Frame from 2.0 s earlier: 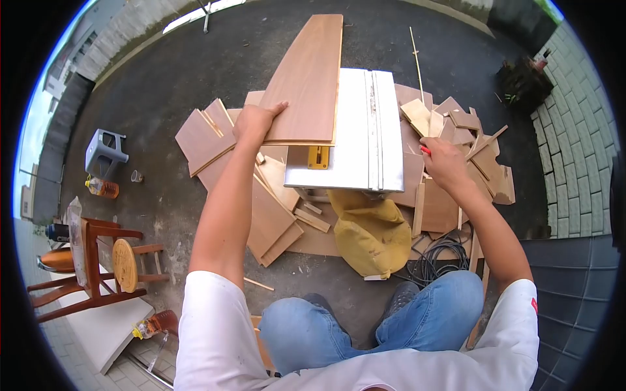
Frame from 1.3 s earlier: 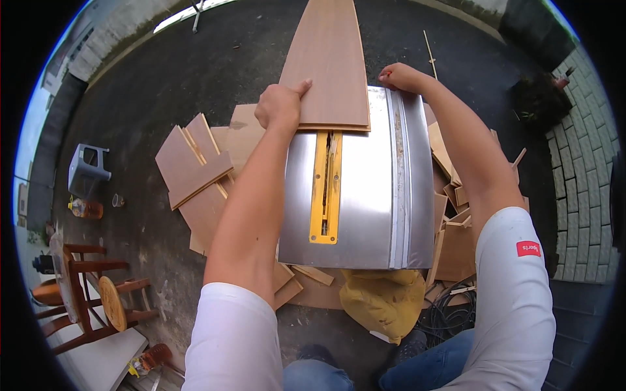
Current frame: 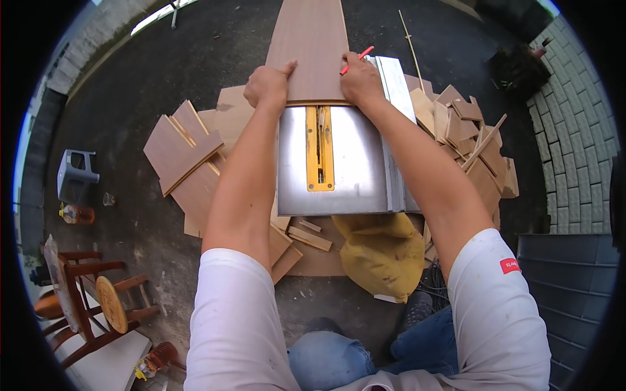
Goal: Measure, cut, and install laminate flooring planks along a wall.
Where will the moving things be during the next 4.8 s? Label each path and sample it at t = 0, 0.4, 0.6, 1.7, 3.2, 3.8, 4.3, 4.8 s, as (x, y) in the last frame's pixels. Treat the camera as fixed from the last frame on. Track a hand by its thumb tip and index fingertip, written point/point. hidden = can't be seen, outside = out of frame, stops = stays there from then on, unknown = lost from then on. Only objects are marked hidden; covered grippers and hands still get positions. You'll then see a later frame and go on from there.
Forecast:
wide laminate flooring plank: (311, 49) (310, 49) (310, 47) (314, 42) (308, 73) (313, 99) (310, 104) (308, 127)
red pencil: (357, 61) (357, 61) (357, 61) (357, 71) (358, 117) (364, 144) (364, 171) (363, 196)
left hand: (298, 62)/(273, 81) (297, 63)/(272, 81) (296, 66)/(273, 84) (294, 76)/(269, 94) (290, 121)/(262, 140) (293, 147)/(260, 165) (291, 175)/(257, 190) (289, 202)/(259, 213)
right hand: (345, 64)/(348, 59) (347, 65)/(348, 58) (346, 69)/(347, 59) (347, 78)/(349, 74) (350, 128)/(350, 112) (355, 154)/(357, 135) (353, 179)/(354, 164) (350, 208)/(353, 187)

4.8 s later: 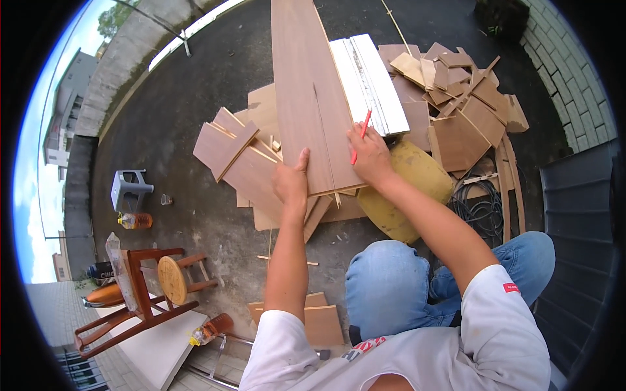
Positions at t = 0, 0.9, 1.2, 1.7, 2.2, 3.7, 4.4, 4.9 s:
wide laminate flooring plank: (310, 98) (313, 121) (319, 129) (321, 144) (323, 161) (323, 167) (340, 160) (340, 164)
red pencil: (361, 136) (391, 134) (394, 128) (383, 135) (374, 157) (413, 125) (419, 122) (422, 117)
left hand: (308, 151)/(291, 167) (314, 186)/(294, 201) (314, 206)/(295, 221) (325, 238)/(306, 252) (326, 271)/(307, 280) (305, 222)/(290, 219) (331, 225)/(307, 225) (337, 228)/(311, 227)
right hand: (354, 147)/(352, 131) (379, 142)/(378, 139) (379, 135)/(378, 133) (365, 144)/(372, 137) (356, 176)/(364, 173) (388, 130)/(401, 133) (397, 128)/(410, 128) (398, 123)/(412, 125)

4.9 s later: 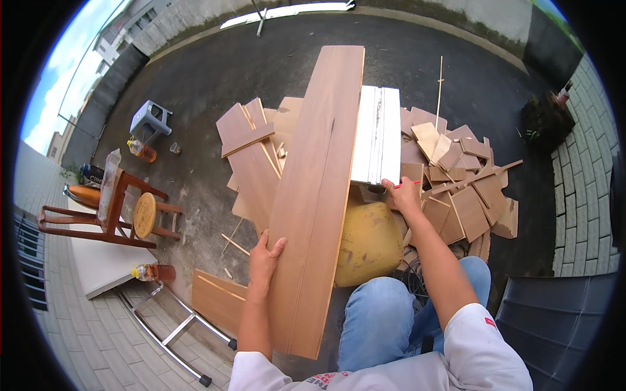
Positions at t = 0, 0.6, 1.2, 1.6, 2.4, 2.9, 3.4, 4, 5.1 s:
wide laminate flooring plank: (315, 191) (309, 210) (306, 256) (314, 246) (307, 228) (307, 231) (304, 236) (306, 236) (298, 251)
red pencil: (407, 184) (389, 216) (371, 215) (372, 218) (359, 233) (356, 253) (355, 239) (356, 231) (352, 243)
left hand: (286, 239)/(267, 229) (281, 263)/(263, 252) (285, 258)/(272, 246) (291, 237)/(270, 227) (282, 234)/(269, 218) (278, 255)/(265, 237) (275, 272)/(261, 254) (271, 293)/(259, 274) (260, 321)/(250, 306)
right hand: (382, 180)/(395, 186) (377, 210)/(376, 214) (346, 200)/(350, 207) (349, 203)/(352, 211) (335, 222)/(337, 229) (329, 244)/(330, 251) (332, 223)/(332, 231) (335, 215)/(334, 220) (328, 223)/(329, 233)

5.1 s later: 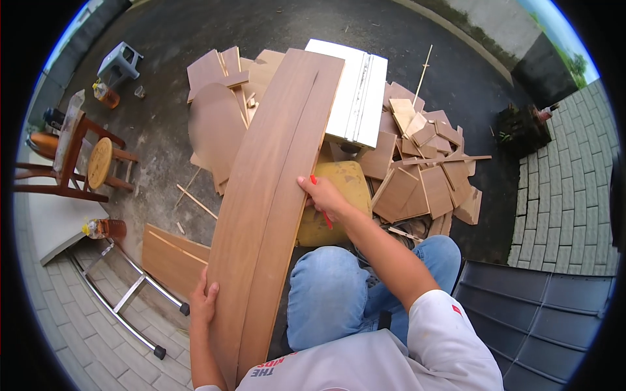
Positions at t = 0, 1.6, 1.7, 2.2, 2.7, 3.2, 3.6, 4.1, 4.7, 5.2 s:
wide laminate flooring plank: (262, 205) (266, 203) (266, 206) (263, 213) (260, 221) (195, 226) (168, 215) (227, 168) outside (264, 52)
red pencil: (321, 201) (354, 158) (354, 161) (337, 185) (336, 196) (273, 167) (217, 156) (283, 87) hidden hidden
narrow laminate strip: hidden hidden hidden hidden (296, 227) (252, 195) (214, 238) stops
left hand: (217, 283)/(206, 265) (223, 310)/(214, 295) (232, 313)/(220, 298) (231, 316)/(220, 302) (233, 323)/(221, 309) (200, 319)/(199, 302) (179, 291)/(180, 273) (206, 220)/(228, 214) (283, 225)/(275, 200) (241, 230)/(237, 213)
right hand: (298, 178)/(296, 189) (368, 130)/(355, 132) (369, 131)/(356, 136) (317, 160)/(312, 174) (318, 169)/(314, 184) (251, 144)/(253, 160) (208, 158)/(208, 147) (245, 160)/(232, 151) unknown

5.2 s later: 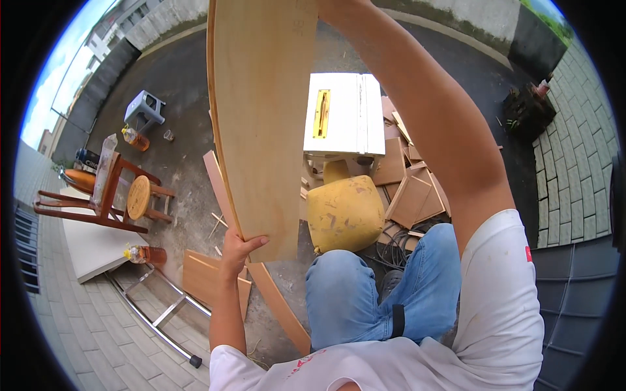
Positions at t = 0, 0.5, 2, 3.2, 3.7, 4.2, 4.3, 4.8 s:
wide laminate flooring plank: (262, 98) (272, 176) (314, 69) (320, 61) (319, 63) (317, 68) (317, 69) (316, 82)
red pencil: hidden (302, 159) (388, 128) stops
left hand: (268, 237)/(264, 225) (239, 322)/(234, 313) (306, 85)/(302, 83) (313, 73)/(310, 71) (310, 81)/(308, 79) (307, 94)/(305, 89) (306, 96)/(304, 90) (304, 116)/(303, 110)
right hand: outside (288, 142)/(289, 158) (379, 127)/(386, 124) stops

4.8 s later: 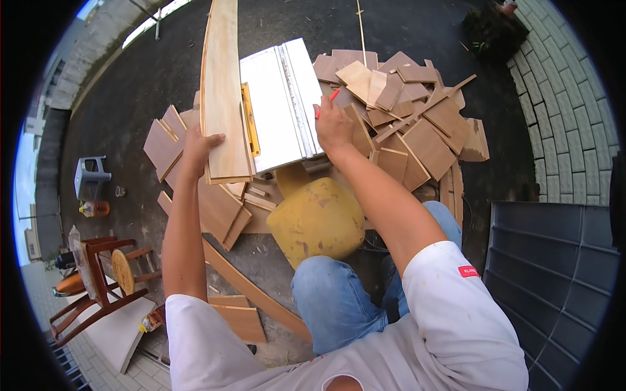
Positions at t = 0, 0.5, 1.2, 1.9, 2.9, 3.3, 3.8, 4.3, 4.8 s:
wide laminate flooring plank: (221, 86) (221, 105) (222, 122) (222, 150) (229, 184) (230, 197) (235, 203) (234, 220) (240, 225)
red pencil: (326, 103) (325, 103) (326, 102) (327, 99) (266, 192) (272, 205) hidden hidden hidden
left hand: (222, 136)/(220, 127) (222, 159)/(219, 146) (229, 184)/(224, 169) (236, 232)/(229, 212) (253, 274)/(244, 257) (259, 298)/(249, 281) (268, 315)/(256, 299) (279, 341)/(267, 329) (287, 353)/(273, 341)

